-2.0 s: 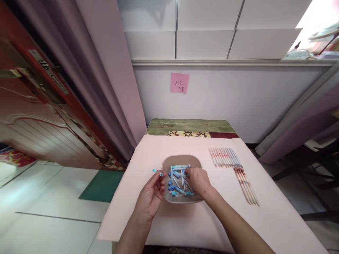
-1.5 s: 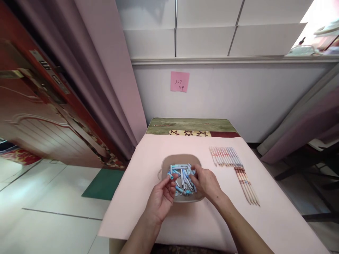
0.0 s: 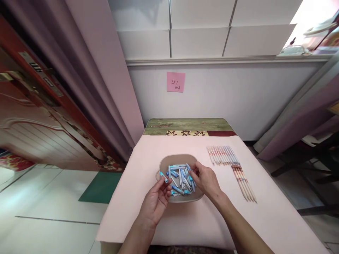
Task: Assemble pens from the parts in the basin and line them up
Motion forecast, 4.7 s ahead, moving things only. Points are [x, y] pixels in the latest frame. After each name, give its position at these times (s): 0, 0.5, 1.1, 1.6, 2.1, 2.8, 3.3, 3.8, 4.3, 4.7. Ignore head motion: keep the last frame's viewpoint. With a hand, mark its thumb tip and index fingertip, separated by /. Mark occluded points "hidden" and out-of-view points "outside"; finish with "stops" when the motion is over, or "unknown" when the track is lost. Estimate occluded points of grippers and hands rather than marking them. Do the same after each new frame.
turquoise pen grip section: [164, 177] [169, 176] [160, 176] [157, 175] [161, 177] [152, 177] [157, 176] [168, 178] [175, 179] [158, 176]
left hand: [165, 178]/[166, 178] [172, 180]/[173, 175] [162, 179]/[162, 175] [159, 178]/[160, 175] [164, 182]/[164, 174] [156, 181]/[156, 177] [158, 180]/[159, 176] [172, 184]/[171, 177] [179, 183]/[177, 180] [160, 180]/[160, 176]
right hand: [192, 171]/[193, 172] [192, 172]/[192, 172] [195, 168]/[194, 168] [187, 180]/[186, 180] [190, 175]/[191, 174] [171, 177]/[173, 174] [189, 169]/[188, 167] [186, 179]/[184, 177] [183, 186]/[185, 187] [184, 163]/[183, 165]

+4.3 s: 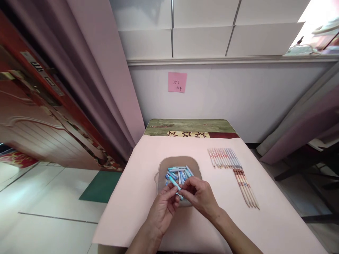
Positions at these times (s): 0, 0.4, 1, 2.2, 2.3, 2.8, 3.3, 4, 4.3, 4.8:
turquoise pen grip section: [174, 183] [156, 179] [152, 183] [162, 182] [162, 182] [160, 181] [154, 182] stops
white pen refill: hidden hidden hidden [190, 176] [180, 183] [184, 177] [185, 170] hidden hidden hidden
left hand: [178, 188]/[176, 184] [159, 183]/[159, 179] [156, 186]/[156, 183] [163, 184]/[164, 181] [163, 184]/[165, 180] [158, 183]/[162, 178] [154, 184]/[155, 181] [153, 185]/[153, 184] stops
right hand: [181, 191]/[184, 192] [184, 166]/[182, 167] [183, 169]/[182, 170] [192, 179]/[191, 182] [187, 187]/[185, 187] [193, 181]/[187, 175] [191, 177]/[190, 174] [182, 180]/[184, 177] [177, 187]/[176, 188] [174, 192]/[173, 192]

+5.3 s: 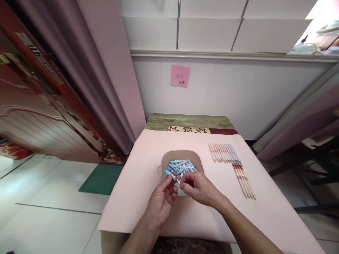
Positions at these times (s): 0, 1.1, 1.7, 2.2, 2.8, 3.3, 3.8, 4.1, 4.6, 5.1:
turquoise pen grip section: [170, 174] [156, 175] [158, 176] [159, 176] [161, 176] [160, 175] [158, 175] [164, 172] [172, 167] [172, 165]
left hand: [172, 177]/[174, 174] [157, 176]/[157, 176] [159, 176]/[159, 177] [160, 176]/[160, 177] [162, 176]/[163, 176] [161, 176]/[162, 176] [160, 176]/[160, 176] [167, 173]/[168, 173] [175, 169]/[176, 167] [174, 166]/[174, 165]
right hand: [182, 185]/[186, 192] [186, 175]/[186, 177] [182, 171]/[181, 172] [183, 173]/[181, 173] [184, 174]/[183, 175] [183, 171]/[181, 172] [184, 172]/[183, 172] [183, 168]/[183, 170] [185, 173]/[184, 173] [188, 169]/[187, 169]

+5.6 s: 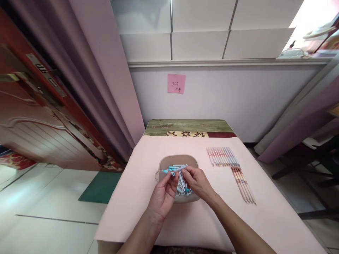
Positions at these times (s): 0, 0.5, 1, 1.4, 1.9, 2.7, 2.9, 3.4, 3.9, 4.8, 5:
turquoise pen grip section: [168, 172] [167, 173] [165, 174] [155, 172] [151, 178] [167, 178] [169, 178] [171, 181] [152, 178] [156, 185] [161, 186]
left hand: [170, 174]/[170, 172] [169, 174]/[170, 173] [167, 176]/[167, 174] [158, 173]/[160, 173] [153, 179]/[154, 178] [170, 179]/[172, 177] [172, 180]/[174, 179] [175, 181]/[176, 182] [153, 181]/[154, 179] [159, 185]/[160, 185] [165, 187]/[165, 186]
right hand: [182, 170]/[186, 181] [181, 170]/[183, 184] [176, 178]/[179, 181] [186, 174]/[184, 175] [177, 180]/[175, 180] [176, 185]/[176, 184] [178, 185]/[178, 185] [176, 184]/[181, 183] [190, 176]/[189, 177] [173, 186]/[173, 186] [170, 193]/[171, 193]

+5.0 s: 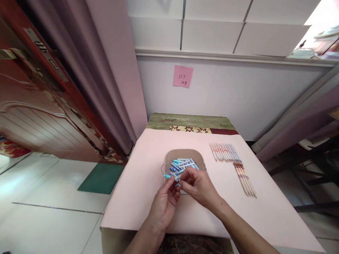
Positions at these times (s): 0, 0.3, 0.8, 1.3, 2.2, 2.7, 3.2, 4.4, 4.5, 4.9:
turquoise pen grip section: [170, 177] [173, 179] [164, 174] [160, 173] [161, 172] [168, 172] [165, 171] stops
left hand: [174, 178]/[174, 177] [178, 180]/[177, 179] [164, 175]/[165, 175] [162, 175]/[162, 175] [163, 173]/[164, 173] [172, 175]/[174, 173] [168, 174]/[169, 173] stops
right hand: [181, 184]/[182, 184] [185, 185]/[182, 187] [203, 160]/[203, 163] [195, 162]/[193, 165] [186, 171]/[185, 172] [192, 176]/[190, 173] [197, 174]/[196, 172] [192, 160]/[191, 163] [191, 161]/[190, 163] [196, 156]/[195, 156]

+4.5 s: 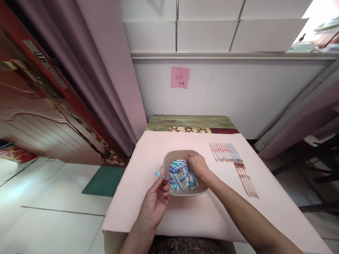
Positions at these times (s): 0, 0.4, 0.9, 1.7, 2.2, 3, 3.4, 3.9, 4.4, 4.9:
turquoise pen grip section: [160, 175] [161, 175] [165, 175] [164, 176] [165, 176] [163, 177] [165, 177] [167, 175] [171, 175] [177, 187]
light blue pen barrel: hidden hidden hidden hidden hidden hidden hidden [187, 165] [185, 176] [193, 189]
white pen refill: hidden hidden hidden hidden hidden hidden hidden [198, 170] [202, 175] [227, 193]
pale pen tube: hidden [190, 153] [204, 149] hidden hidden hidden hidden hidden hidden hidden
left hand: [164, 177]/[165, 176] [165, 177]/[166, 176] [168, 178]/[169, 176] [167, 178]/[168, 176] [167, 179]/[169, 177] [166, 179]/[166, 178] [167, 180]/[168, 179] [172, 177]/[173, 175] [175, 178]/[175, 175] [181, 191]/[180, 186]
right hand: [189, 162]/[189, 164] [194, 157]/[193, 157] [202, 153]/[200, 154] [194, 176]/[195, 173] [194, 168]/[192, 170] [183, 172]/[185, 172] [182, 173]/[183, 171] [183, 170]/[182, 168] [201, 179]/[198, 174] [223, 196]/[222, 190]

